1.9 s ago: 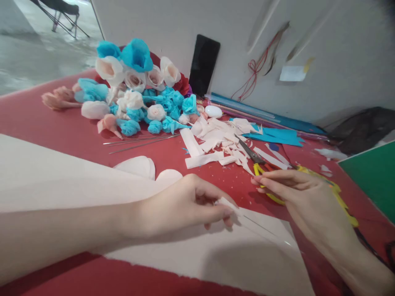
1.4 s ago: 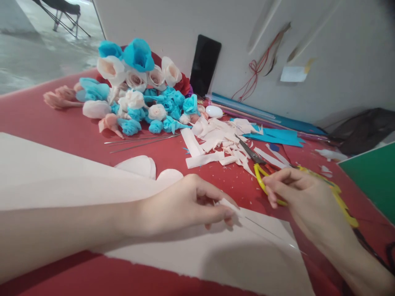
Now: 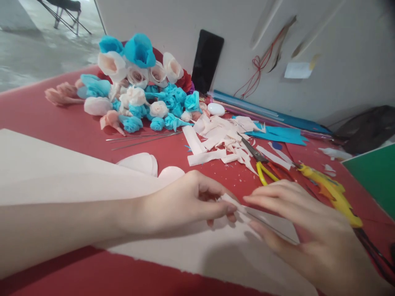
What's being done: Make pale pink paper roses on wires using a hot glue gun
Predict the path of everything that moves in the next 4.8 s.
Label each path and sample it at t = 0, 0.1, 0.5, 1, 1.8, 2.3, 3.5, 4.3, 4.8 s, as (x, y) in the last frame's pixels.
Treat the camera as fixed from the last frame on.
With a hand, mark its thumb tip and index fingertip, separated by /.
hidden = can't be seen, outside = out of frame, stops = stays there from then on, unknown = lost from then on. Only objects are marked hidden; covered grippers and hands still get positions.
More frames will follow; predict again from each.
pale pink paper rosebud on wire: (233, 206) (233, 206) (233, 207) (286, 168) (357, 146) (316, 155) (316, 149) (316, 147) (330, 145)
left hand: (234, 208)/(246, 220) (234, 208)/(244, 218) (236, 213)/(242, 224) (235, 202)/(242, 225) (348, 194)/(331, 172) (310, 172)/(312, 169) (285, 165)/(284, 175) (301, 152)/(291, 159) (309, 190)/(309, 185)
right hand: (250, 215)/(248, 205) (245, 219)/(247, 206) (245, 218)/(240, 207) (280, 212)/(264, 200) (364, 165)/(328, 165) (314, 167)/(290, 191) (322, 160)/(285, 173) (314, 158)/(288, 178) (329, 157)/(298, 165)

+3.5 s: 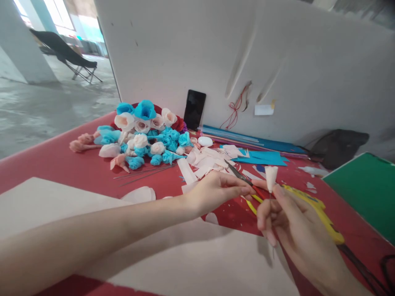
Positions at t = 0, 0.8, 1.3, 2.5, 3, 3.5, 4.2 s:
pale pink paper rosebud on wire: (271, 178) (271, 177) (278, 175) (271, 181) (269, 180) (266, 184) (262, 191)
left hand: (253, 192)/(257, 199) (256, 183)/(254, 187) (267, 211)/(269, 207) (263, 198)/(264, 187) (235, 168)/(229, 170) (256, 185)/(258, 188) (268, 207)/(264, 210)
right hand: (274, 187)/(257, 197) (269, 185)/(260, 202) (276, 185)/(264, 190) (267, 202)/(272, 216) (268, 199)/(256, 199) (265, 197)/(265, 222) (255, 214)/(244, 230)

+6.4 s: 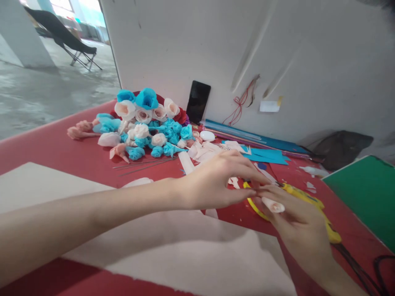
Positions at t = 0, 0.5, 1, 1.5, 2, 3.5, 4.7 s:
pale pink paper rosebud on wire: (273, 206) (238, 216) (257, 239) (281, 210) (270, 209) (269, 210) (285, 214)
pale pink paper petal: (211, 214) (211, 214) (213, 217) (240, 197) (273, 203) (268, 210) (295, 220)
left hand: (259, 190)/(272, 187) (203, 200)/(208, 202) (217, 219)/(214, 217) (233, 187)/(233, 192) (270, 199)/(280, 204) (257, 210)/(292, 202) (293, 232)/(297, 264)
right hand: (261, 198)/(252, 202) (245, 210)/(235, 207) (255, 219)/(247, 217) (263, 215)/(262, 219) (263, 225)/(265, 250) (266, 225)/(259, 236) (269, 226)/(273, 256)

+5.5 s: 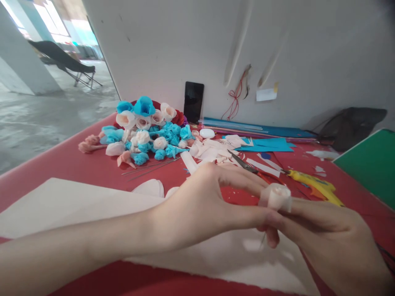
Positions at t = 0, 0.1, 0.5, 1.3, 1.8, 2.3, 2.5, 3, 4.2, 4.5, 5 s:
pale pink paper rosebud on wire: (278, 199) (276, 200) (273, 200) (266, 194) (269, 192) (276, 194) (274, 197) (280, 200) (275, 195) (273, 197) (276, 202)
pale pink paper petal: (285, 203) (286, 203) (282, 204) (273, 197) (276, 196) (281, 199) (280, 202) (285, 205) (284, 199) (282, 203) (283, 208)
left hand: (291, 223)/(285, 232) (292, 221)/(284, 234) (284, 218)/(280, 229) (274, 206)/(273, 217) (271, 191)/(277, 225) (280, 217)/(281, 217) (281, 217)/(277, 219) (280, 221)/(286, 219) (281, 216)/(290, 220) (281, 221)/(283, 220) (282, 224)/(287, 222)
right hand: (264, 213)/(272, 240) (263, 216)/(270, 240) (264, 220)/(264, 232) (260, 214)/(259, 229) (264, 208)/(264, 230) (268, 217)/(267, 229) (270, 227)/(275, 239) (265, 230)/(265, 230) (263, 223)/(273, 232) (264, 230)/(270, 235) (270, 231)/(271, 247)

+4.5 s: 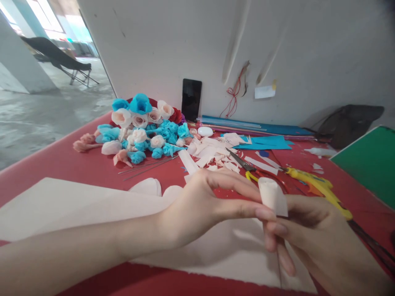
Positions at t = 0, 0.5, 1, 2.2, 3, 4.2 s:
pale pink paper rosebud on wire: (270, 195) (273, 200) (277, 200) (269, 196) (272, 198) (252, 236)
pale pink paper petal: (278, 201) (279, 206) (282, 206) (274, 201) (280, 202) (260, 245)
left hand: (278, 219)/(280, 218) (278, 222)/(284, 220) (278, 222)/(283, 225) (272, 214)/(267, 216) (253, 206)/(270, 214) (248, 238)/(273, 245)
right hand: (260, 228)/(267, 233) (266, 229)/(267, 246) (260, 231)/(265, 239) (264, 218)/(266, 238) (265, 214)/(272, 230) (269, 242)/(305, 273)

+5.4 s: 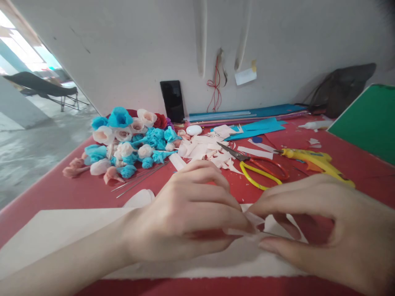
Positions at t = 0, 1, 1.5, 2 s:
pale pink paper rosebud on wire: (246, 225) (213, 178) (215, 179) (215, 184)
pale pink paper petal: (252, 229) (219, 179) (221, 179) (221, 184)
left hand: (237, 227)/(259, 230) (213, 181)/(219, 182) (215, 181)/(220, 182) (216, 189)/(220, 191)
right hand: (258, 232)/(254, 223) (268, 141)/(276, 154) unknown

